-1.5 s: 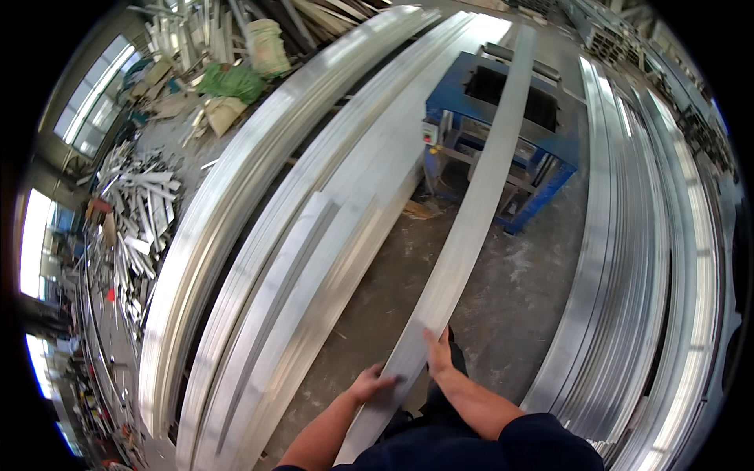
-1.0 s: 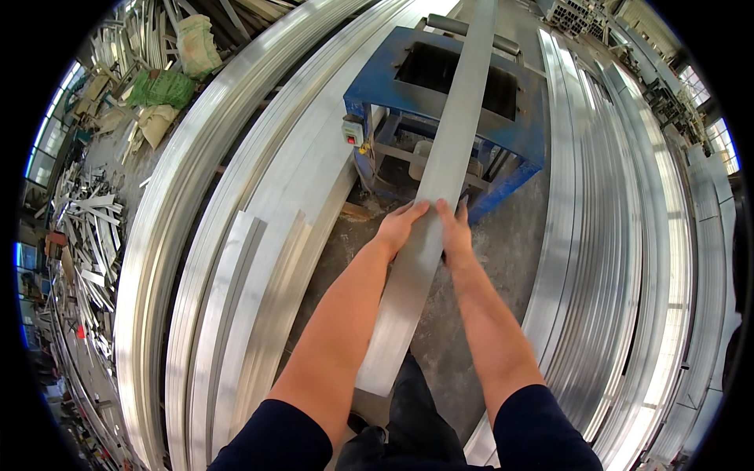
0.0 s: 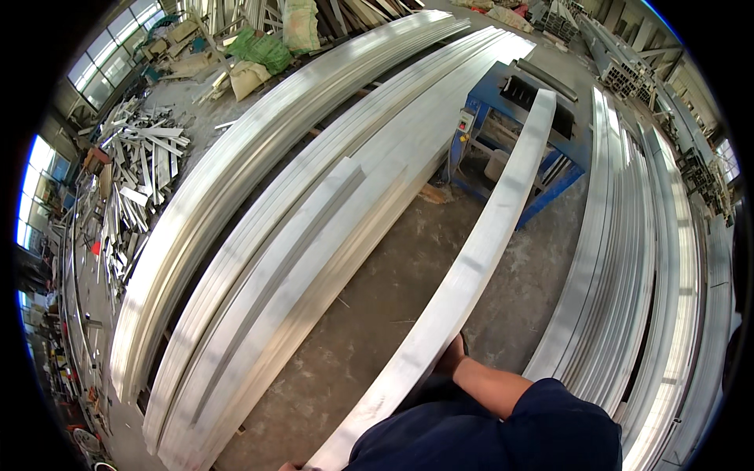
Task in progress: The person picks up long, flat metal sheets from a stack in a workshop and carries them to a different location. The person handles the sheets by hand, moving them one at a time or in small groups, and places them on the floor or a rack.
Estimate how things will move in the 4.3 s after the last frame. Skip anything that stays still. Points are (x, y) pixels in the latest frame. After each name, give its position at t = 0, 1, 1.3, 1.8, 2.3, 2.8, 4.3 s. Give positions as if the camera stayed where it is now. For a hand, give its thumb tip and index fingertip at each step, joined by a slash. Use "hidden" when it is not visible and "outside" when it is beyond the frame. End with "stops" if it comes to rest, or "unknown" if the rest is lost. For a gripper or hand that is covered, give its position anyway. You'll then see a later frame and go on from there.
long flat aluminium bar: (454, 300) (512, 167) (495, 195) (460, 280) (455, 264) (482, 174) (403, 333)
left hand: outside/(313, 464) (512, 168)/(505, 178) (475, 228)/(466, 229) (334, 443)/(334, 433) (346, 434)/(340, 421) (485, 181)/(477, 194) outside/(277, 464)
right hand: (448, 321)/(426, 322) (521, 166)/(527, 180) (486, 222)/(490, 229) (453, 294)/(431, 298) (460, 295)/(436, 298) (485, 202)/(488, 213) (423, 295)/(410, 297)

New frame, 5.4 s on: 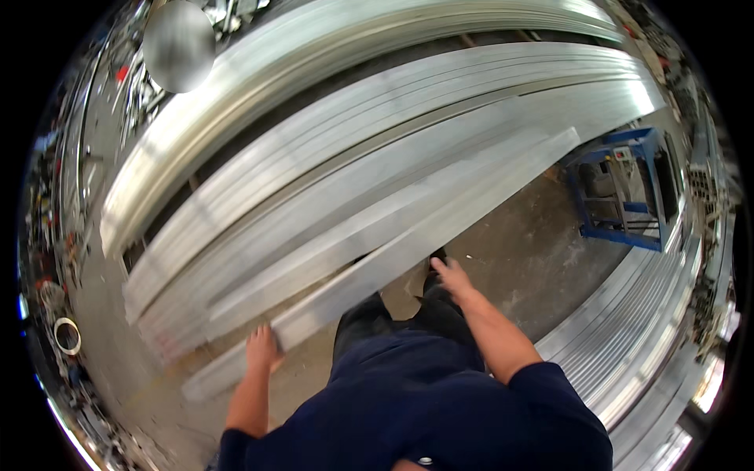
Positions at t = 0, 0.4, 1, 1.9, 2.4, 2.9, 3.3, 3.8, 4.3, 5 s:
long flat aluminium bar: (383, 266) (370, 247) (345, 258) stops
bundle of aluminium bars: (342, 241) (342, 241) (342, 241) (342, 241) (342, 241) (342, 241) (342, 241) (390, 240) (391, 194) (417, 189)
left hand: (280, 352)/(269, 330) (278, 316)/(274, 301) (374, 273)/(364, 268) (415, 323)/(403, 308) (407, 254)/(396, 257) (408, 301)/(399, 308) (512, 321)/(505, 330) (514, 263)/(506, 276) (381, 194)/(393, 185) (444, 225)/(447, 214)
right hand: (433, 262)/(444, 262) (489, 340)/(499, 338) (475, 403)/(473, 403) (488, 397)/(480, 397) (563, 320)/(558, 323) (555, 142)/(555, 144) (512, 108)/(522, 106) (521, 92)/(520, 102) (590, 78)/(591, 89) (626, 108)/(635, 122)

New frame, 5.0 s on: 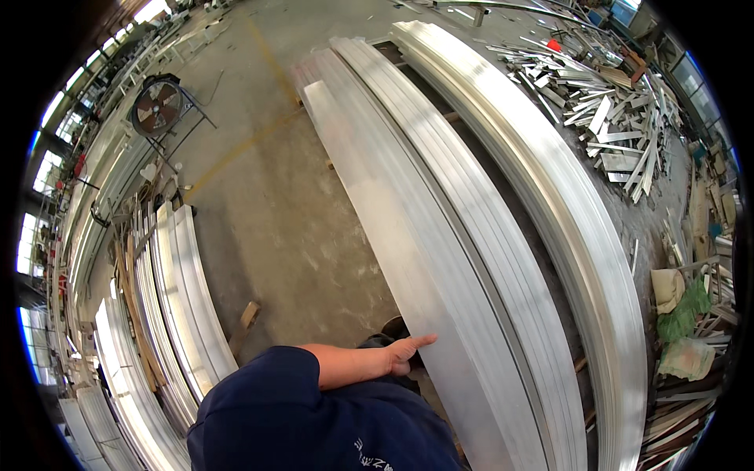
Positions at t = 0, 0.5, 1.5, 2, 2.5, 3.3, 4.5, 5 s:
long flat aluminium bar: (377, 259) (377, 259) (377, 259) (377, 259) (377, 259) (330, 160) (301, 177) (307, 197)
bundle of aluminium bars: (448, 324) (445, 328) (407, 251) (384, 210) (384, 210) (354, 216) (348, 225) (340, 234)
left hand: (436, 337)/(441, 341) (432, 341)/(438, 345) (240, 239)/(232, 245) (252, 141)/(249, 154) (319, 102)/(317, 115) (321, 106)/(322, 117) (282, 154)/(293, 157) (293, 176)/(309, 179)
right hand: outside (511, 454)/(535, 451) (392, 284)/(425, 264) (393, 174)/(403, 185) (336, 225)/(334, 246) (301, 214)/(302, 230) (378, 204)/(373, 225) (415, 263)/(411, 282)

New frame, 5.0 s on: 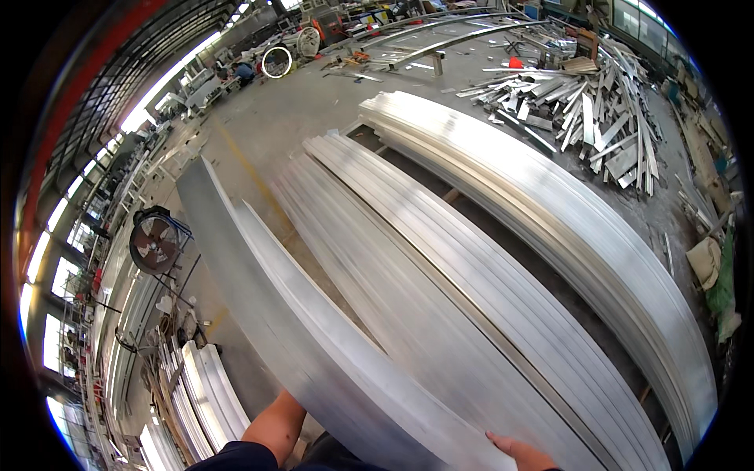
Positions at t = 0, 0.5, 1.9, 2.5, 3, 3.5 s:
long flat aluminium bar: (324, 371) (347, 344) (251, 221) (247, 178) (256, 153) (275, 132)
bundle of aluminium bars: (371, 374) (370, 354) (230, 235) (228, 189) (240, 164) (256, 138)
left hand: (302, 351)/(320, 346) (294, 342)/(290, 326) (190, 224)/(189, 212) (190, 175)/(198, 169) (205, 143)/(211, 140) (231, 110)/(236, 108)
right hand: (457, 410)/(456, 421) (472, 418)/(482, 426) (258, 217)/(276, 224) (245, 174)/(256, 179) (246, 143)/(254, 149) (259, 119)/(264, 126)

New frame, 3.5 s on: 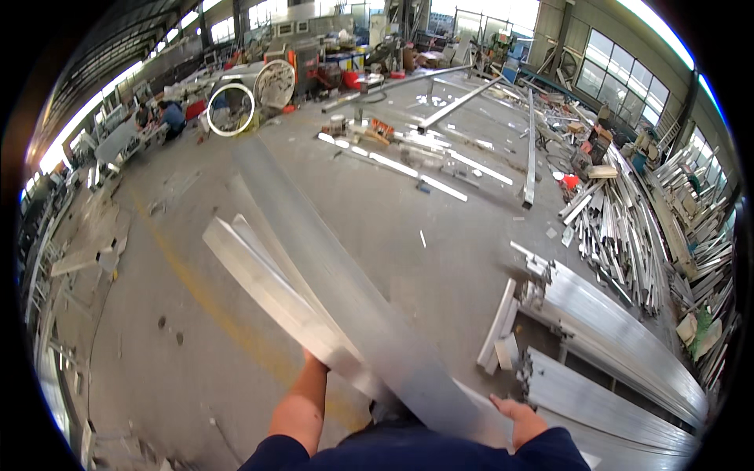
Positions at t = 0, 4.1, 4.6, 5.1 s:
long flat aluminium bar: (371, 330) (461, 84) (456, 70) (445, 81)
bundle of aluminium bars: (348, 359) (453, 87) (443, 78) (432, 85)
left hand: (306, 328)/(320, 316) (440, 82)/(443, 83) (431, 76)/(433, 76) unknown

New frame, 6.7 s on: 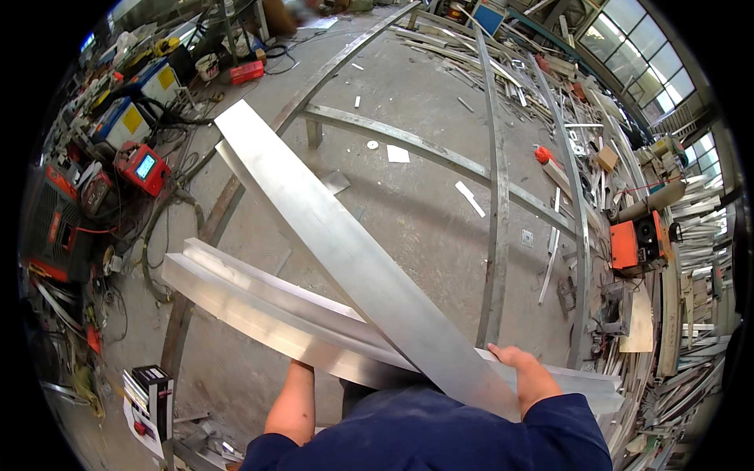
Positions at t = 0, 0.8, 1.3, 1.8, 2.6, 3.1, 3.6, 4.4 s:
long flat aluminium bar: (383, 294) (340, 314) (346, 301) (333, 288) (327, 300) (326, 288) (360, 314) (403, 308)
bundle of aluminium bars: (348, 347) (313, 351) (318, 347) (298, 329) (291, 329) (303, 314) (331, 321) (374, 315)
left hand: (294, 322)/(306, 312) (273, 317)/(287, 310) (270, 323)/(279, 316) (284, 304)/(278, 296) (273, 310)/(262, 299) (259, 297)/(266, 294) (259, 314)/(270, 315) (351, 234)/(328, 234)
right hand: (489, 346)/(502, 355) (479, 342)/(491, 351) (463, 339)/(477, 344) (424, 330)/(438, 339) (401, 326)/(412, 341) (393, 282)/(389, 301) (380, 260)/(384, 279) (407, 293)/(421, 284)

